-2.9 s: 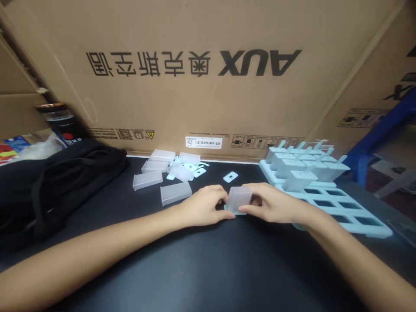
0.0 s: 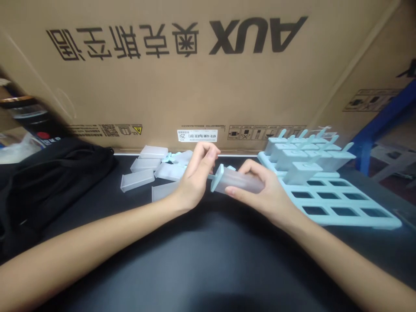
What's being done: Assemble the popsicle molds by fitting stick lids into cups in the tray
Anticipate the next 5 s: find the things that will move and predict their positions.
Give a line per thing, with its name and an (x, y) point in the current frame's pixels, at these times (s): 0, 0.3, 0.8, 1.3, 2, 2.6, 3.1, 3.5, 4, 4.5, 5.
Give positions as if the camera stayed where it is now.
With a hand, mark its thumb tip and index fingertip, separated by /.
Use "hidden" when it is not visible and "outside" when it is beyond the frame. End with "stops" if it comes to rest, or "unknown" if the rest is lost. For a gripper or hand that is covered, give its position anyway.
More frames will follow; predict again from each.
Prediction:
translucent popsicle cup: (240, 182) (238, 192) (242, 204) (353, 189) (328, 175) stops
light blue slotted lid: (217, 178) (213, 185) (258, 190) (377, 176) (333, 165) (337, 166) stops
light blue popsicle stick: (211, 177) (205, 179) (272, 182) (397, 171) (350, 157) stops
translucent popsicle cup: (164, 192) (164, 192) (164, 192) (164, 192) (164, 192) (163, 197) (162, 202) (198, 204) (214, 202) (216, 174) (216, 174)
light blue slotted lid: (228, 171) (228, 171) (228, 171) (228, 171) (228, 171) (228, 171) (228, 173) (236, 184) (243, 182) (239, 179) (239, 173)
left hand: (213, 147)/(219, 157) (200, 142)/(216, 151) (147, 99)/(191, 168) (215, 178)/(214, 211) (220, 177)/(216, 212) (198, 190)/(202, 185) (199, 207)/(207, 199) (204, 210)/(208, 192) (222, 210)/(228, 187) (211, 158)/(211, 155) (207, 161)/(207, 164)
right hand: (226, 186)/(243, 182) (228, 192)/(222, 177) (256, 201)/(252, 185) (362, 181)/(371, 163) (351, 168)/(333, 164) (348, 139)/(350, 137) (235, 183)/(227, 178) (236, 186)/(233, 184) (243, 183)/(236, 175) (237, 178)/(238, 163) (238, 175)/(246, 164)

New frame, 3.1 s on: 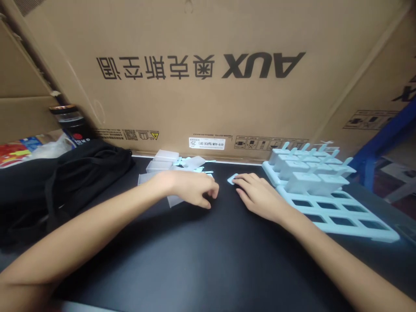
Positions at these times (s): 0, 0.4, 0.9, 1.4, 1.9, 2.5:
translucent popsicle cup: (176, 199) (206, 204) (220, 203) (222, 178) (223, 178) (237, 210)
light blue slotted lid: (233, 179) (240, 190) (246, 188) (241, 185) (239, 178) (234, 188)
left hand: (207, 206)/(214, 200) (211, 210)/(215, 195) (227, 211)/(233, 191) (219, 164)/(218, 162) (215, 167)/(215, 169) (243, 214)/(242, 191)
right hand: (239, 189)/(232, 184) (240, 191)/(238, 189) (246, 189)/(240, 181) (242, 182)/(243, 170) (243, 179)/(249, 171) (235, 182)/(239, 177)

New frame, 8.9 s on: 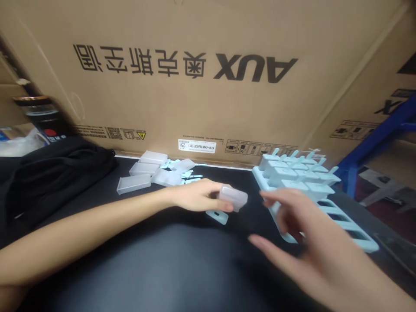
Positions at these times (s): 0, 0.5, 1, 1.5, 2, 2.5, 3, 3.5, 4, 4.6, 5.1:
translucent popsicle cup: (233, 198) (220, 200) (213, 202) (216, 203) (228, 197) (262, 182) (254, 190) (246, 196) (241, 212) (241, 221) (250, 220)
light blue slotted lid: (218, 216) (211, 214) (209, 214) (212, 215) (221, 209) (237, 182) (232, 183) (227, 188) (231, 201) (230, 206) (240, 203)
light blue popsicle stick: (194, 177) (194, 177) (194, 177) (198, 176) (202, 175) (230, 183) (219, 176) (218, 187) (224, 195) (227, 199) (226, 184)
left hand: (234, 212)/(242, 201) (213, 220)/(222, 205) (215, 220)/(220, 206) (205, 200)/(214, 193) (199, 173)/(206, 172) (236, 188)/(229, 176) (233, 181)/(225, 175) (227, 166)/(228, 173) (242, 166)/(232, 177) (253, 184)/(237, 181) (232, 191)/(225, 187)
right hand: (262, 242)/(258, 206) (225, 203)/(220, 187) (226, 208)/(216, 191) (226, 209)/(216, 190) (235, 210)/(227, 180) (251, 192)/(275, 163) (246, 192)/(267, 178) (235, 199)/(256, 195) (228, 214)/(241, 201) (226, 223)/(231, 204) (234, 218)/(239, 204)

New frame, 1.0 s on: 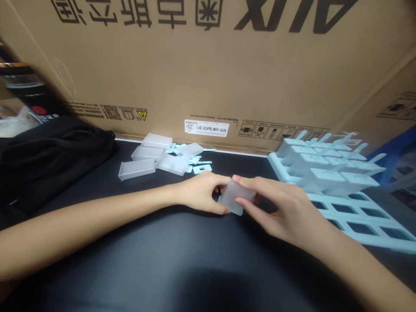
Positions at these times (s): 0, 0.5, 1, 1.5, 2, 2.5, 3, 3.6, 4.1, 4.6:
translucent popsicle cup: (237, 196) (240, 198) (255, 191) (338, 173) (320, 185) (289, 191) (284, 213) (277, 224) (295, 224) (288, 215)
light blue slotted lid: (224, 206) (232, 211) (244, 203) (274, 170) (267, 173) (255, 178) (267, 197) (263, 203) (281, 200) (275, 199)
light blue popsicle stick: (203, 162) (209, 162) (214, 161) (265, 172) (246, 162) (243, 177) (266, 191) (272, 198) (262, 174) (264, 182)
left hand: (230, 213)/(235, 197) (219, 189)/(229, 182) (210, 159)/(216, 158) (266, 179)/(256, 162) (261, 169)/(250, 161) (252, 150)/(252, 159) (288, 149)/(265, 164) (304, 175)/(274, 170) (264, 183)/(252, 177) (272, 192)/(246, 186)
right hand: (246, 200)/(235, 180) (246, 202)/(235, 179) (256, 203)/(250, 168) (283, 184)/(324, 146) (277, 184)/(307, 166) (259, 191)/(288, 187) (253, 210)/(271, 195) (252, 222)/(255, 198) (263, 217)/(268, 199) (256, 208)/(268, 196)

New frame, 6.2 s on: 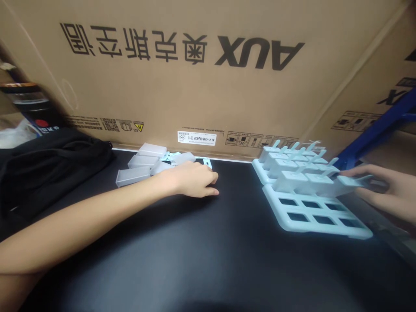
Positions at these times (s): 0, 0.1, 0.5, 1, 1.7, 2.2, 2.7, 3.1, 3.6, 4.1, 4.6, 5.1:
light blue slotted lid: (351, 181) (351, 181) (342, 183) stops
light blue popsicle stick: (364, 178) (365, 177) (352, 178) stops
translucent popsicle cup: hidden hidden hidden (159, 168) (204, 186) (211, 185) (197, 200) (204, 201) (199, 212) (206, 231) (202, 197) (204, 190)
light blue slotted lid: hidden hidden hidden (208, 192) (234, 193) (237, 181) (223, 188) (211, 200) (210, 209) (216, 231) (215, 195) (208, 181)
light blue popsicle stick: hidden hidden hidden hidden hidden hidden (174, 167) (174, 167) (174, 167) (173, 166) (198, 155) (204, 161)
left hand: (219, 193)/(211, 186) (219, 193)/(210, 186) (219, 193)/(212, 186) (199, 194)/(199, 185) (202, 195)/(215, 177) (212, 203)/(208, 175) (210, 221)/(212, 192) (221, 223)/(218, 188) (219, 225)/(222, 209) (219, 252)/(223, 217) (214, 216)/(216, 180) (214, 199)/(207, 183)
right hand: (342, 183)/(348, 175) (342, 183)/(345, 174) (352, 190)/(341, 181) unknown

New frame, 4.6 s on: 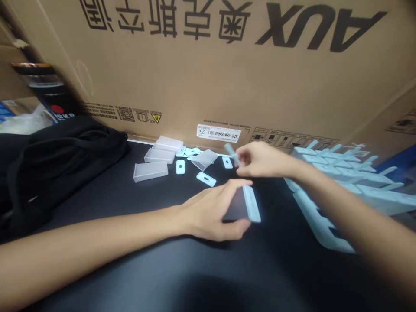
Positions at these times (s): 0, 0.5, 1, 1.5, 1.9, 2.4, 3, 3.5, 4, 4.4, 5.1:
translucent popsicle cup: (235, 205) (236, 196) (269, 199) (354, 211) (348, 211) (354, 215) (363, 209) hidden hidden hidden hidden
light blue slotted lid: (252, 204) (241, 187) (276, 185) (368, 200) (361, 202) (368, 206) (369, 203) hidden hidden hidden hidden
light blue popsicle stick: (233, 155) (261, 168) (286, 177) (394, 195) (381, 198) (400, 202) hidden hidden hidden hidden hidden
translucent popsicle cup: (205, 159) (205, 159) (205, 159) (205, 159) (205, 159) (205, 159) (205, 159) (220, 168) (263, 195) (244, 203) (236, 201)
light blue slotted lid: (206, 179) (206, 179) (206, 179) (206, 179) (206, 179) (220, 188) (238, 201) (241, 209) stops
left hand: (248, 228)/(248, 185) (247, 207)/(236, 187) (247, 207)/(244, 187) (242, 208)/(243, 204) (241, 208)/(240, 206) (233, 205)/(231, 201) (239, 211)/(244, 202) (238, 217)/(243, 201) (238, 214)/(234, 193) stops
right hand: (242, 171)/(241, 170) (250, 186)/(248, 182) (286, 194)/(273, 187) (376, 205)/(355, 197) (390, 199)/(361, 202) (405, 187)/(351, 193) (236, 166)/(233, 167) (223, 172)/(213, 164) (267, 189)/(252, 179) (254, 200)/(243, 195) (247, 205)/(233, 191)

